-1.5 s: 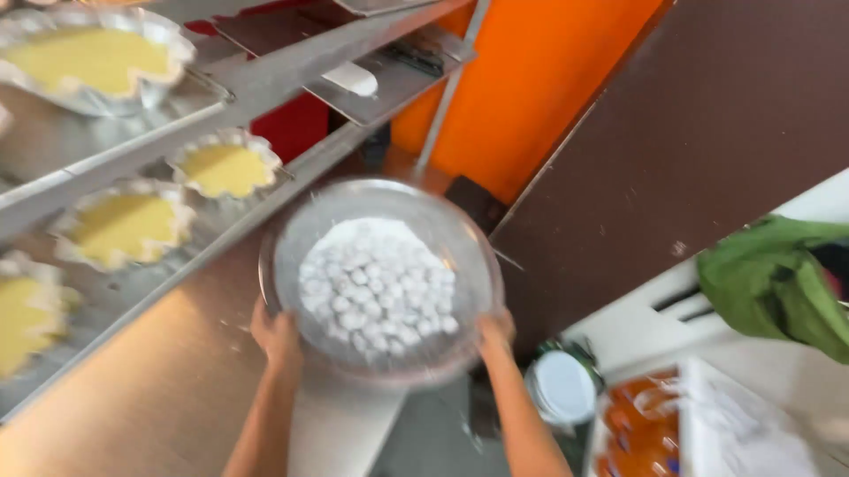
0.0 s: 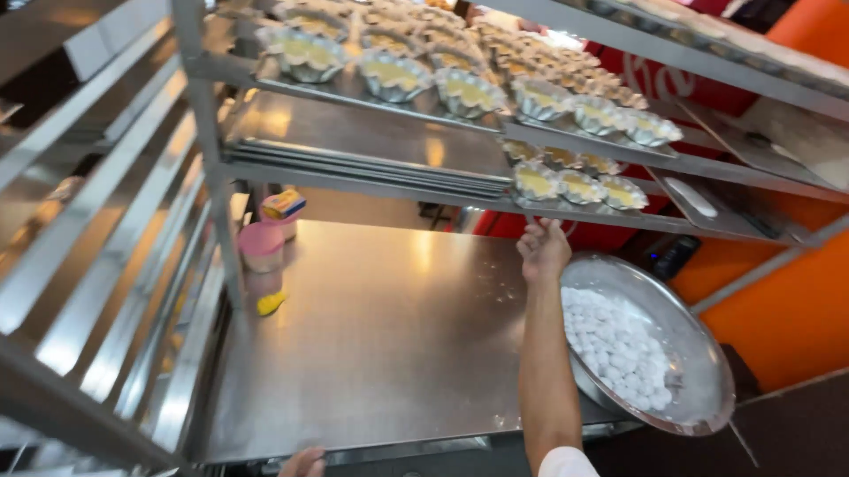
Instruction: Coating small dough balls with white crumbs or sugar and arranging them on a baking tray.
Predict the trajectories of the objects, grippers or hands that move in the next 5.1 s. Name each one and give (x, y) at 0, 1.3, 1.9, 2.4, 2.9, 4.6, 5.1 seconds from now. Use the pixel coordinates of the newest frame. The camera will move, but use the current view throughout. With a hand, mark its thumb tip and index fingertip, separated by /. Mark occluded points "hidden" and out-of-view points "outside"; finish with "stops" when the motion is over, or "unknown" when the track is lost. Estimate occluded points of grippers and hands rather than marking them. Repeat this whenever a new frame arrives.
stack of metal baking trays: (365, 148) (365, 148) (362, 149) (370, 153) (365, 146) (429, 395) (398, 391)
left hand: (346, 455)/(334, 434) (418, 175)/(407, 175) (268, 120)/(231, 116) (260, 118)/(257, 131) (348, 182)/(332, 175) unknown
right hand: (557, 222)/(543, 223) (552, 200)/(543, 198) (497, 162)/(505, 176) (506, 151)/(509, 163) (502, 160)/(510, 159) (520, 375)/(523, 376) (471, 393)/(478, 397)

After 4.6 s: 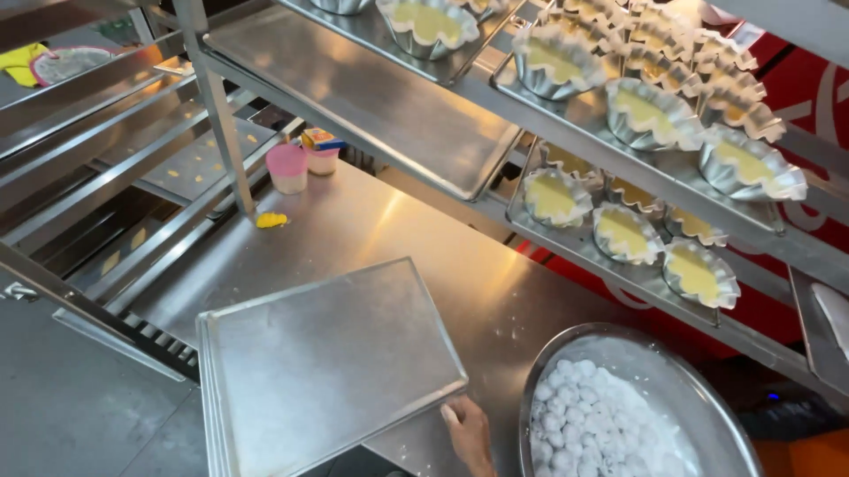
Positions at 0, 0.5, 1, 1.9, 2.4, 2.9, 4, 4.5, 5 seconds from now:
large steel bowl of coated dough balls: (637, 417) (637, 417) (637, 417) (608, 463) (566, 472) (571, 450) (583, 424) (596, 428) (588, 438)
stack of metal baking trays: (332, 371) (321, 354) (387, 301) stops
right hand: (446, 414)/(448, 418) (388, 400)/(396, 409) (425, 427)/(433, 417) outside outside outside outside outside outside

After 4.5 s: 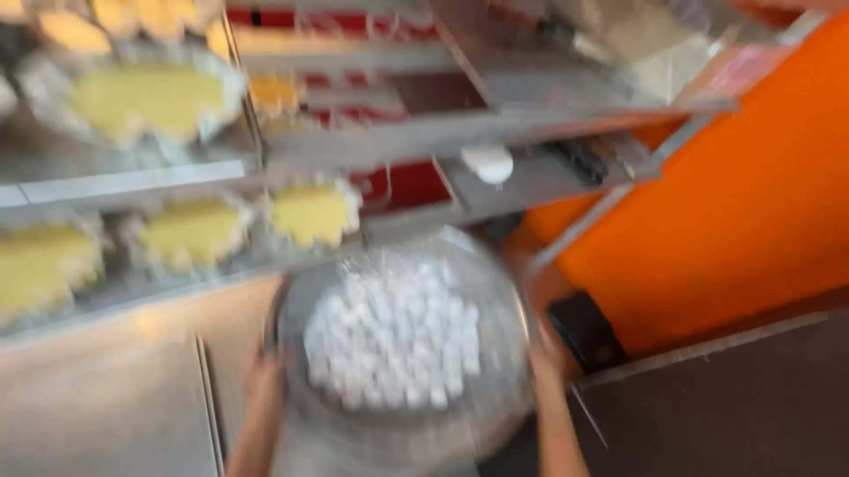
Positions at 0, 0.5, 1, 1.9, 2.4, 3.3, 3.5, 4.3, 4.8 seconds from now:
large steel bowl of coated dough balls: (401, 347) (400, 361) (406, 371) stops
left hand: (285, 356)/(272, 332) (285, 381)/(272, 356) (335, 345)/(329, 330) (364, 301)/(366, 295) (377, 302)/(380, 292) (385, 310)/(384, 309) (388, 320)/(392, 296) (383, 306)/(391, 291) (376, 307)/(375, 306)
right hand: (529, 344)/(540, 319) (518, 362)/(540, 335) (500, 337)/(504, 322) (416, 309)/(413, 300) (422, 297)/(421, 290) (429, 294)/(426, 284) (425, 308)/(412, 290) (427, 311)/(417, 299) (419, 309)/(414, 292)

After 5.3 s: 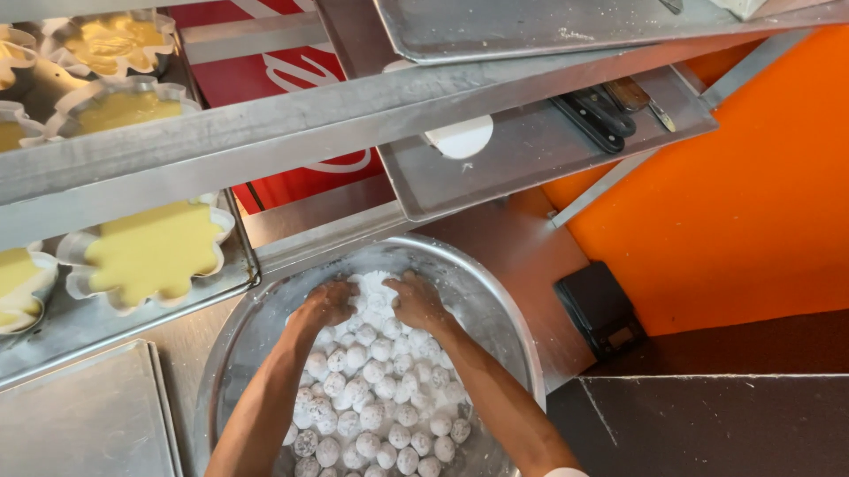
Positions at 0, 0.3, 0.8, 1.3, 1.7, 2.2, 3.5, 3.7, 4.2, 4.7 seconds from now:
white coated dough ball: hidden hidden hidden (283, 321) outside outside hidden hidden hidden hidden
white coated dough ball: hidden hidden hidden (407, 289) (104, 390) outside (11, 421) stops
left hand: (353, 307)/(357, 293) (355, 297)/(345, 285) (383, 286)/(360, 265) (313, 313)/(289, 295) outside outside (374, 298)/(378, 293) (378, 296)/(380, 287) (375, 289)/(375, 273) (373, 295)/(375, 288)
right hand: (397, 303)/(388, 285) (396, 300)/(398, 289) (392, 297)/(399, 280) (400, 291)/(411, 279) (126, 389)/(129, 343) outside/(7, 409) (413, 314)/(411, 299) (424, 315)/(417, 303) (423, 293)/(419, 274) (411, 291)/(420, 285)

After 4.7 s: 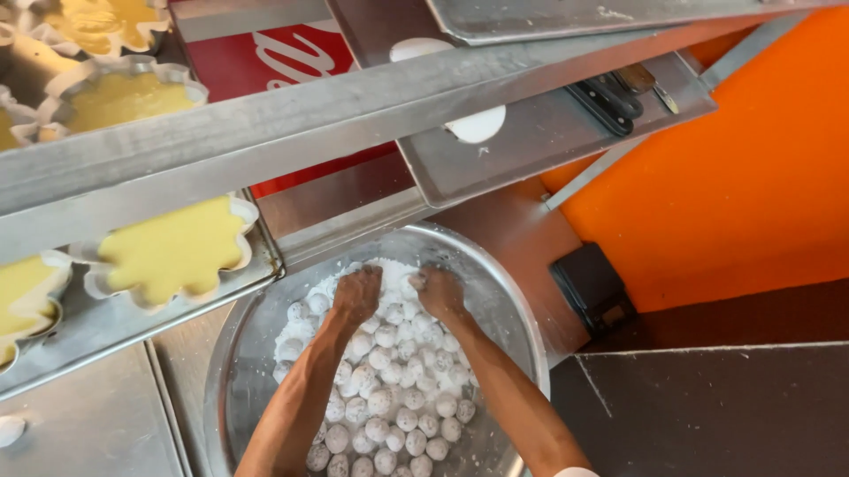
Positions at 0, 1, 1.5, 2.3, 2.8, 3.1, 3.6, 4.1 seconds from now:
left hand: (373, 286)/(375, 279) (282, 315)/(276, 308) (315, 328)/(320, 303) (278, 349)/(290, 325) (290, 343)/(302, 320) (295, 340)/(305, 318) (360, 289)/(358, 283) (373, 283)/(364, 282)
right hand: (413, 282)/(421, 275) (438, 281)/(431, 276) (442, 296)/(421, 274) (424, 275)/(427, 258) (405, 279)/(400, 258) (385, 277)/(375, 269) (416, 296)/(407, 280) (415, 298)/(421, 286)

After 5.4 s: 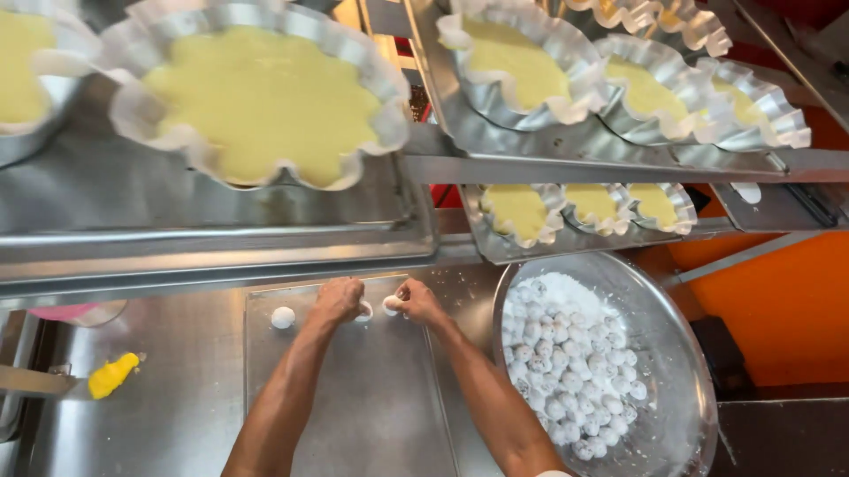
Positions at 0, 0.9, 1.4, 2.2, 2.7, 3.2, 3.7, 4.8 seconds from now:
white coated dough ball: (393, 305) (401, 315) (402, 318) (358, 310) (377, 307) (394, 304) stops
left hand: (369, 314)/(362, 296) (351, 323)/(350, 295) (348, 324)/(350, 294) (284, 328)/(287, 308) (321, 323)/(327, 308) (352, 324)/(354, 292) (414, 364)/(403, 340) (548, 303)/(549, 300)
right hand: (384, 303)/(397, 296) (426, 334)/(405, 316) (404, 329)/(399, 298) (363, 323)/(354, 302) (360, 321)/(358, 298) (394, 314)/(393, 294) (513, 297)/(520, 285) (570, 306)/(563, 299)

